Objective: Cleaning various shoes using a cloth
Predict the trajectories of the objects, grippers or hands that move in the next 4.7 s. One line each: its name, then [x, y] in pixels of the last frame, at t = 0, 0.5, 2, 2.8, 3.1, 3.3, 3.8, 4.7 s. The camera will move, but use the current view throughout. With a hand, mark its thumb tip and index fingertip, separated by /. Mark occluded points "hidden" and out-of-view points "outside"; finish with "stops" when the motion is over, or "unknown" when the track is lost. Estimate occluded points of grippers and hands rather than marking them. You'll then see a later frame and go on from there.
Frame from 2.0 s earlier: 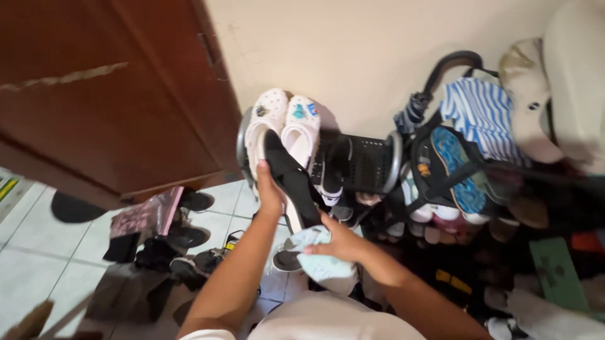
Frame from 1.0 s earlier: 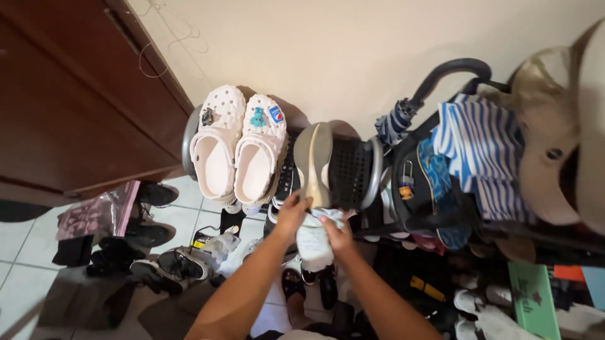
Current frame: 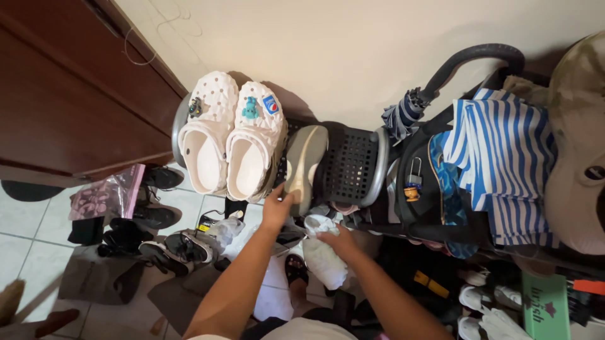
pair of black strap sandals with grey-beige soles: [304, 168] [303, 163] [309, 165] [339, 228] [373, 226] [377, 198] [417, 172] [425, 166]
pale blue-white cloth: [323, 253] [329, 255] [317, 227] [337, 312] [347, 305] [363, 308] [412, 312] [439, 237]
left hand: [293, 193]/[286, 183] [291, 190]/[279, 171] [300, 191]/[300, 188] [326, 266]/[332, 253] [354, 248]/[366, 243] [369, 210]/[377, 212] [424, 158]/[432, 164] [425, 137]/[439, 152]
right hand: [319, 234]/[321, 227] [324, 235]/[324, 227] [315, 195]/[312, 206] [349, 272]/[338, 268] [374, 273]/[362, 270] [391, 282]/[381, 270] [417, 284]/[408, 275] [453, 201]/[445, 198]

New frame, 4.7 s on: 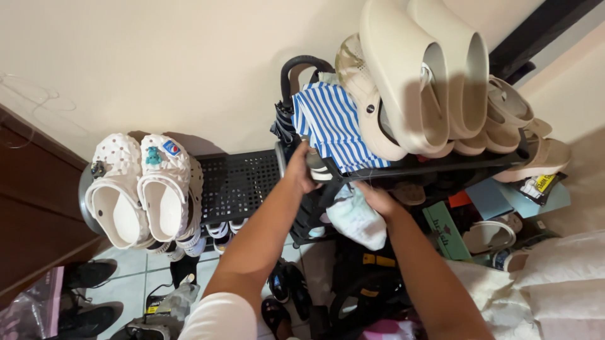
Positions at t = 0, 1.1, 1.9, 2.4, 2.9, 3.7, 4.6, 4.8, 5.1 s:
pair of black strap sandals with grey-beige soles: [317, 162] hidden hidden hidden [345, 182] [337, 153] stops
pale blue-white cloth: [357, 217] [346, 229] [359, 219] [352, 221] [360, 229] [316, 227] [264, 269] [256, 244] [244, 216]
left hand: [306, 141]/[324, 149] [336, 170]/[321, 154] [339, 152]/[331, 143] [334, 177]/[333, 164] [335, 170]/[329, 157] [308, 226]/[311, 228] [195, 291]/[196, 297] [151, 335]/outside outside
right hand: [353, 183]/[350, 185] [354, 191]/[356, 186] [347, 193]/[370, 174] [359, 189]/[359, 183] [357, 198]/[365, 187] [324, 223]/[329, 216] [260, 248]/[259, 249] [253, 240]/[251, 226] [243, 226]/[236, 210]

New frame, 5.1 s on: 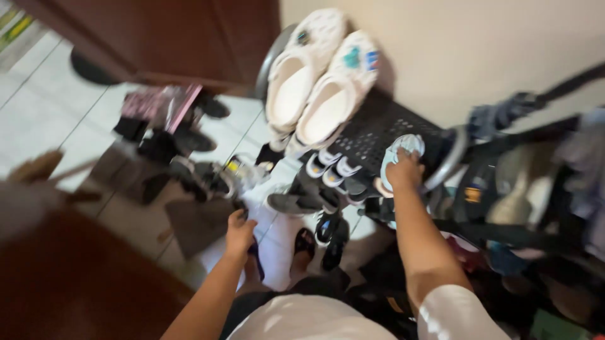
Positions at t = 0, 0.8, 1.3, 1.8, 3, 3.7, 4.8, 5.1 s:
pale blue-white cloth: [399, 159] [324, 200] [284, 207] [244, 209] [198, 157] [147, 146] [124, 109] [3, 167]
black lace-up sneaker: [192, 139] [192, 139] [192, 139] [192, 139] [181, 154] [151, 154] [99, 181] [80, 192]
left hand: [250, 221]/[244, 214] [231, 229]/[226, 225] [226, 226]/[219, 227] [191, 230]/[188, 232] [182, 185]/[180, 186] [130, 146]/[136, 159] [98, 183]/[96, 176] [106, 181]/[117, 176]
right hand: [391, 165]/[397, 147] [330, 193]/[320, 185] [287, 198]/[276, 195] [238, 193]/[231, 187] [186, 154]/[183, 150] [147, 148]/[134, 142] [149, 111]/[119, 104] [49, 167]/[14, 164]

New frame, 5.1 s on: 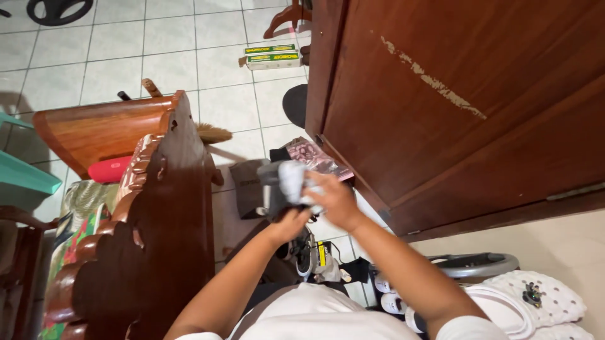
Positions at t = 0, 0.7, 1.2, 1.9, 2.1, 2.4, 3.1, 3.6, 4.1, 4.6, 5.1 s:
pale blue-white cloth: [295, 182] [373, 184] [331, 189] [375, 256] [401, 288] outside outside outside [439, 320] [366, 230] [335, 201]
black lace-up sneaker: [279, 189] [295, 174] [324, 139] [398, 149] [442, 184] [574, 295] outside outside outside stops
left hand: [311, 211]/[312, 206] [290, 178]/[299, 194] [299, 155]/[310, 151] [380, 171]/[398, 165] [424, 215]/[437, 215] [538, 315]/outside [524, 333]/outside [513, 321]/[514, 336] [416, 237]/[422, 245] [285, 175]/[291, 177] [290, 181]/[294, 184]
right hand: [310, 197]/[302, 187] [379, 184]/[378, 173] [327, 212]/[330, 184] [375, 222]/[420, 213] [423, 246]/[455, 236] outside outside outside [464, 300]/[465, 305] [371, 203]/[375, 208] [330, 183]/[335, 187]

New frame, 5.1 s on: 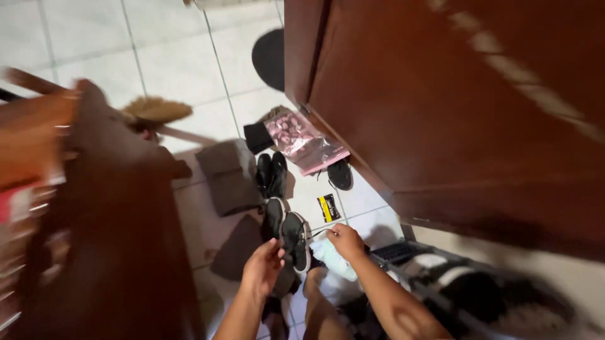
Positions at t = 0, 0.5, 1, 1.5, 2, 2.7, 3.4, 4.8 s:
pale blue-white cloth: [333, 257] [334, 196] [341, 216] [353, 248] [400, 316] [436, 329] outside outside
black lace-up sneaker: [339, 174] [337, 168] [338, 156] [346, 207] [413, 236] [454, 287] [447, 279] [569, 334]
left hand: [271, 240]/[276, 243] [292, 214]/[296, 213] [296, 209]/[298, 208] [326, 215]/[330, 209] [356, 270]/[361, 256] [424, 287]/[419, 310] [444, 310]/[432, 330] [500, 323]/[506, 338]
right hand: [326, 231]/[332, 234] [333, 178]/[334, 172] [333, 160]/[337, 153] [349, 223]/[353, 220] [401, 297]/[405, 299] outside outside outside

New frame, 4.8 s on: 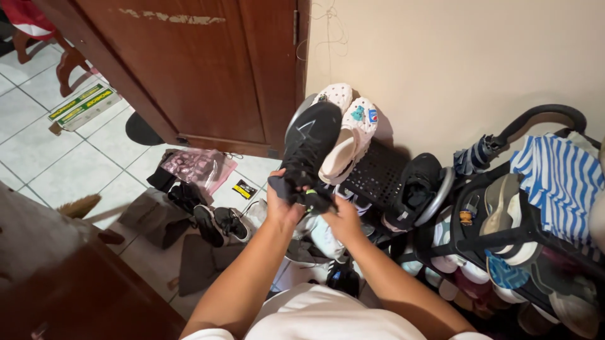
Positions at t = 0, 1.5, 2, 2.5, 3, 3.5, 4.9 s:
pale blue-white cloth: [324, 234] [391, 293] [395, 289] [400, 249] [415, 265] [410, 241] [369, 260]
black lace-up sneaker: [414, 191] [414, 191] [414, 191] [414, 191] [414, 191] [439, 194] [404, 186]
black lace-up sneaker: [310, 146] [406, 175] [410, 173] [410, 173] [408, 175] [411, 176] [375, 173]
black sock with white logo: [319, 199] [410, 252] [401, 241] [395, 194] hidden hidden hidden
left hand: [282, 168]/[290, 172] [388, 172]/[397, 176] [394, 171]/[400, 179] [393, 190]/[394, 171] [412, 203]/[405, 175] [387, 208]/[399, 198] [286, 231]/[284, 236]
right hand: [319, 210]/[319, 196] [399, 268]/[397, 265] [393, 255]/[394, 252] [407, 226]/[407, 216] [421, 246]/[423, 239] [419, 230]/[424, 219] [372, 251]/[365, 244]

